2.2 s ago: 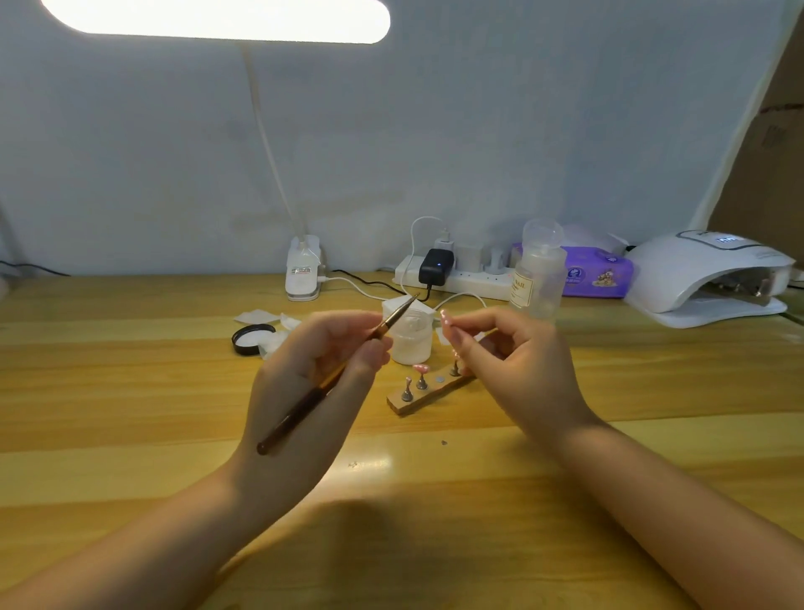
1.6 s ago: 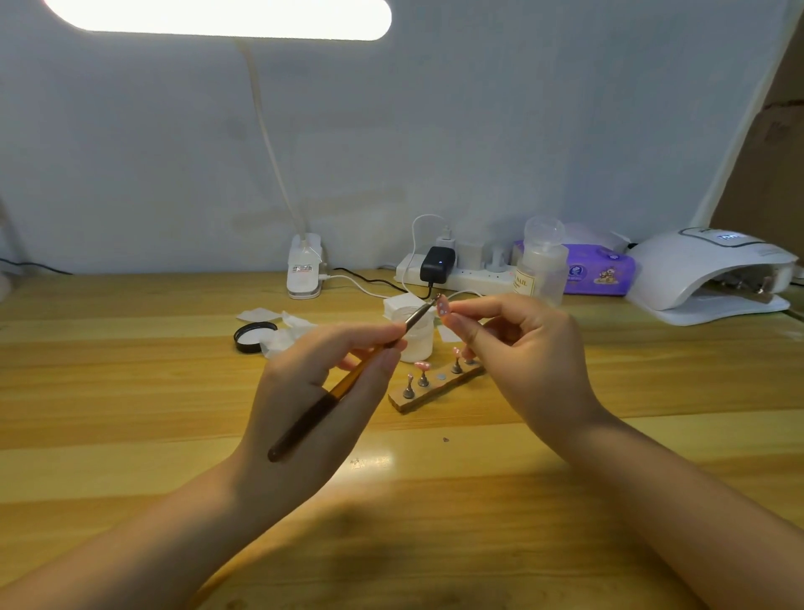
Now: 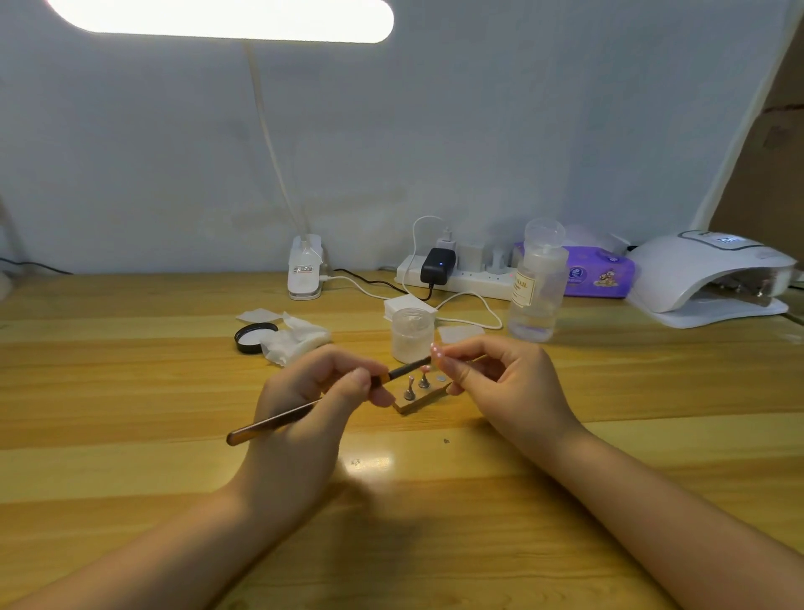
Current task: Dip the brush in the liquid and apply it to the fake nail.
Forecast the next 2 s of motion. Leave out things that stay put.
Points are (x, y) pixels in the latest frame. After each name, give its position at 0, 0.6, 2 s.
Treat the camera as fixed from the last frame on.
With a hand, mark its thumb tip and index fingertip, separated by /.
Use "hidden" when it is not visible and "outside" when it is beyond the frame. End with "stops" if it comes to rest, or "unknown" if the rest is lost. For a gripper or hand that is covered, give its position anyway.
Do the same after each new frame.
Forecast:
brown-handled nail brush: (329, 400) (330, 394) (351, 422)
left hand: (370, 371)/(392, 373) (362, 371)/(386, 371) (408, 386)/(421, 373)

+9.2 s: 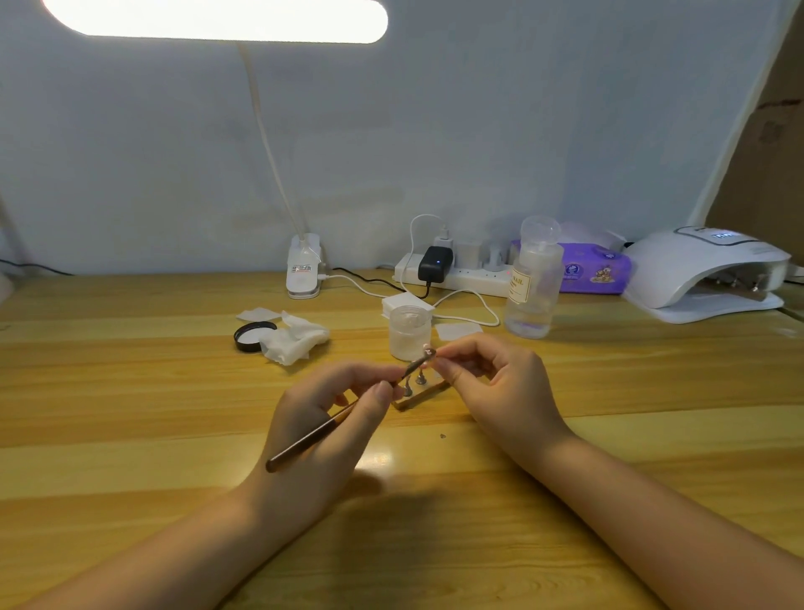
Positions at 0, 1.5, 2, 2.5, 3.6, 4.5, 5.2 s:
right hand: (433, 361)/(430, 349) (437, 360)/(431, 348) (435, 363)/(428, 348) (432, 364)/(427, 351) (443, 354)/(439, 348) (431, 365)/(432, 376) (435, 371)/(443, 387)

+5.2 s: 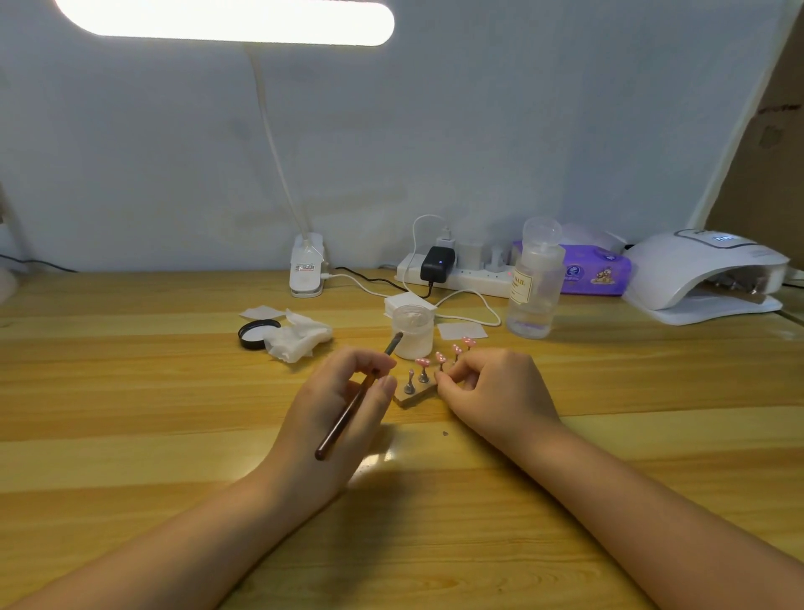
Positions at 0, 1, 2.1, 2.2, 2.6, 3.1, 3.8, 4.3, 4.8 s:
brown-handled nail brush: (359, 395) (380, 391) (383, 396) (378, 399) (370, 412) (354, 416) (346, 392) (340, 308) (392, 255)
pink fake nail on metal stand: (423, 363) (426, 366) (438, 360) (436, 360) (434, 357) (436, 358) (438, 356) stops
left hand: (396, 381)/(395, 366) (417, 412)/(411, 354) (420, 416)/(414, 359) (424, 402)/(411, 365) (404, 390)/(411, 364) (384, 411)/(400, 392) (376, 364)/(391, 362) (377, 304)/(383, 292) (407, 257)/(408, 268)
right hand: (438, 370)/(446, 386) (421, 370)/(421, 377) (438, 371)/(432, 368) (435, 371)/(430, 364) (430, 369)/(428, 361) (432, 368)/(433, 360) (433, 364)/(434, 358) (440, 369)/(441, 366) (432, 365)/(438, 369)

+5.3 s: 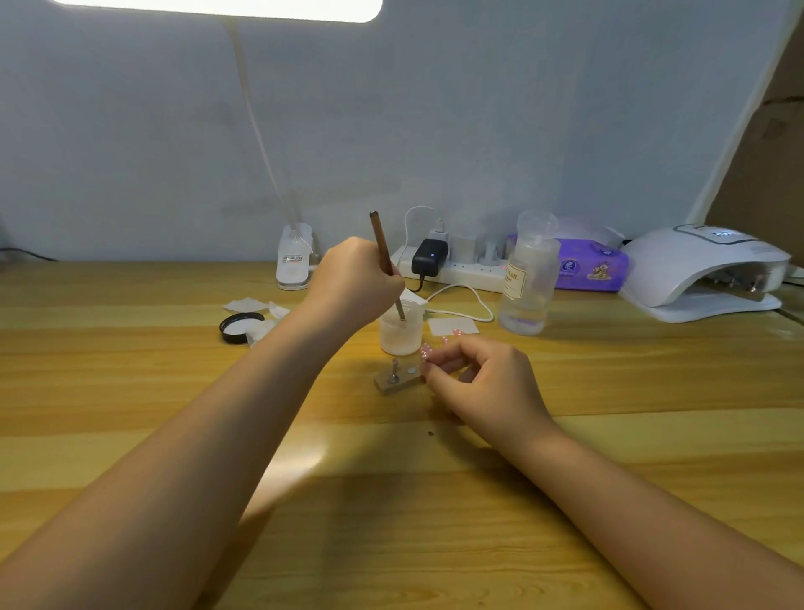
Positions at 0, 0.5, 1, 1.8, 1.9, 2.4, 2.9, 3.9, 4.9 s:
brown-handled nail brush: (387, 265) (388, 266) (368, 244) (349, 221) (337, 245) (346, 390) (349, 391) (348, 387) (348, 395)
left hand: (398, 266)/(395, 271) (401, 268)/(394, 271) (381, 241)/(380, 256) (382, 223)/(388, 221) (380, 250)/(386, 253) (388, 365)/(398, 352) (388, 374)/(397, 361) (391, 369)/(397, 355) (395, 376)/(404, 365)

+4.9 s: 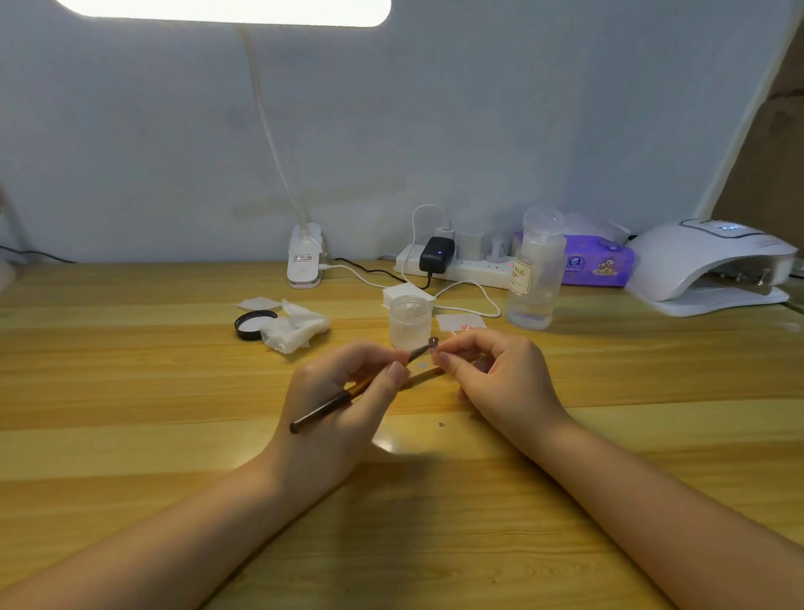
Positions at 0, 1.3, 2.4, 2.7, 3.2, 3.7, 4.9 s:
brown-handled nail brush: (363, 386) (353, 376) (353, 392) (363, 383) (353, 371) (350, 388) (352, 388)
left hand: (408, 368)/(416, 357) (393, 355)/(399, 357) (398, 370)/(410, 367) (408, 364)/(410, 354) (393, 351)/(399, 346) (389, 366)/(407, 363) (397, 365)/(408, 359)

